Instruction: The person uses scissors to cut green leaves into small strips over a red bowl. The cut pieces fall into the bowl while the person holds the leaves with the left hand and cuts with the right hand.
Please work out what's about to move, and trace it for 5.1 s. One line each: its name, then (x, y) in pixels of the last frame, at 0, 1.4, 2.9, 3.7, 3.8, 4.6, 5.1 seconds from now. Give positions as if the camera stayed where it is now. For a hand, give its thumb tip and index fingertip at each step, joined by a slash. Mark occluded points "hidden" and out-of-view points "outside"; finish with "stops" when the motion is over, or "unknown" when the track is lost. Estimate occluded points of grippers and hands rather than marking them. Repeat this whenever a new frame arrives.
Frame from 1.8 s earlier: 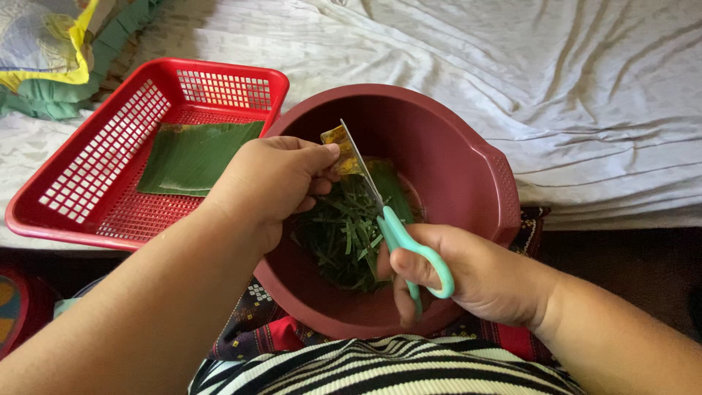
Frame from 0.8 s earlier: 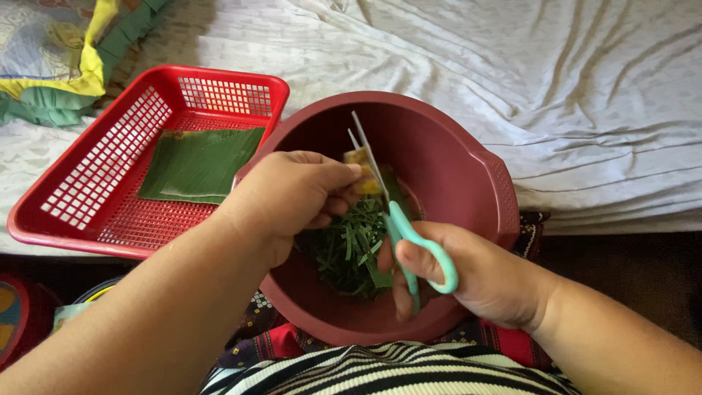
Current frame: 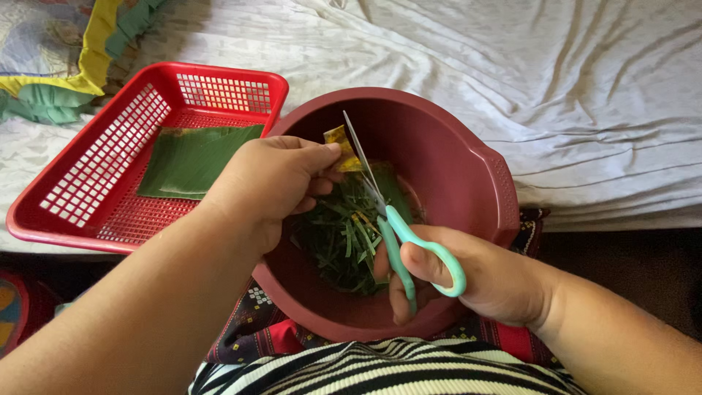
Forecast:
small yellow-brown leaf piece: (343, 150) (360, 169) (343, 159) (357, 169) (356, 167) (356, 176) (344, 157)
left hand: (332, 148)/(338, 162) (346, 161)/(354, 173) (335, 139)/(332, 155) (347, 155)/(351, 173) (346, 155)/(352, 172) (348, 159)/(348, 172) (337, 138)/(341, 155)
right hand: (407, 243)/(380, 275) (399, 246)/(387, 277) (393, 258)/(387, 286) (404, 246)/(386, 276) (396, 252)/(389, 280) (393, 254)/(388, 278) (400, 250)/(379, 278)

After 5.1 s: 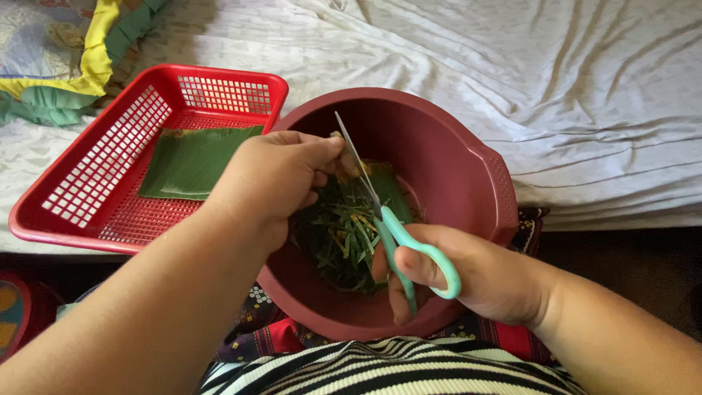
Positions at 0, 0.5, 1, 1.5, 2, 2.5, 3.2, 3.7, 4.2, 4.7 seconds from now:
scissors with mint-green handles: (385, 217) (388, 217) (389, 210) (392, 211) (386, 217) (413, 190) (408, 171) (416, 174) (458, 145) (449, 133)
small yellow-brown leaf piece: (344, 158) (349, 164) (362, 171) (365, 180) (358, 189) hidden hidden hidden hidden hidden
long green banana leaf with yellow-brown tip: (392, 197) (392, 197) (392, 197) (392, 197) (392, 197) (392, 197) (392, 197) (387, 201) (371, 192) (364, 189)
left hand: (337, 139)/(341, 156) (338, 143)/(340, 160) (351, 153)/(350, 169) (358, 162)/(355, 178) (351, 174)/(348, 185) (353, 211)/(350, 215) (377, 180)/(361, 170) (363, 153)/(363, 147) (343, 145)/(358, 138) (352, 138)/(353, 125)
right hand: (400, 250)/(380, 279) (396, 254)/(389, 281) (404, 240)/(384, 273) (406, 242)/(391, 277) (388, 259)/(395, 281) (399, 234)/(398, 235) (386, 230)/(400, 200) (387, 234)/(408, 196) (414, 200)/(432, 167) (410, 193)/(421, 184)

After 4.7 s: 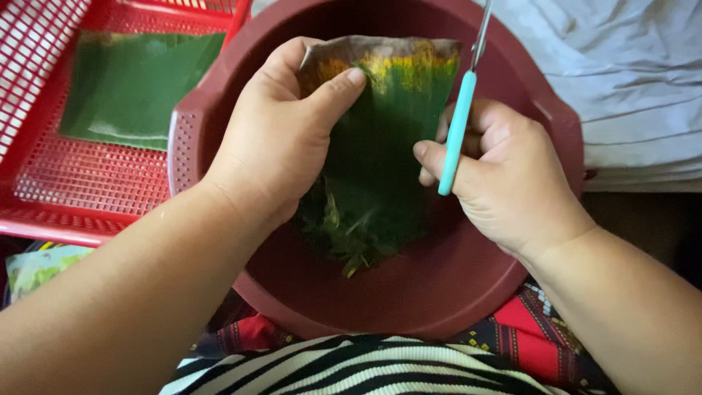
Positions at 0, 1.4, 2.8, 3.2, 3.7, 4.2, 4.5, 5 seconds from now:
scissors with mint-green handles: (471, 77) (446, 54) (430, 88) (456, 83) (458, 88) (458, 86) (414, 171) (418, 163)
long green banana leaf with yellow-brown tip: (375, 140) (363, 78) (348, 130) (361, 140) (351, 177) (353, 142) (322, 123) (329, 125)
left hand: (355, 76)/(356, 60) (387, 125)/(399, 108) (369, 97)/(371, 101) (296, 37)/(297, 49) (316, 125)/(305, 83) (375, 117)/(363, 120) (323, 93)/(320, 117) (332, 105)/(327, 123)
right hand: (418, 149)/(431, 139) (389, 127)/(406, 101) (383, 170)/(390, 156) (414, 166)/(417, 155) (430, 171)/(439, 156) (429, 146)/(421, 141) (431, 204)/(396, 223) (436, 198)/(408, 220)

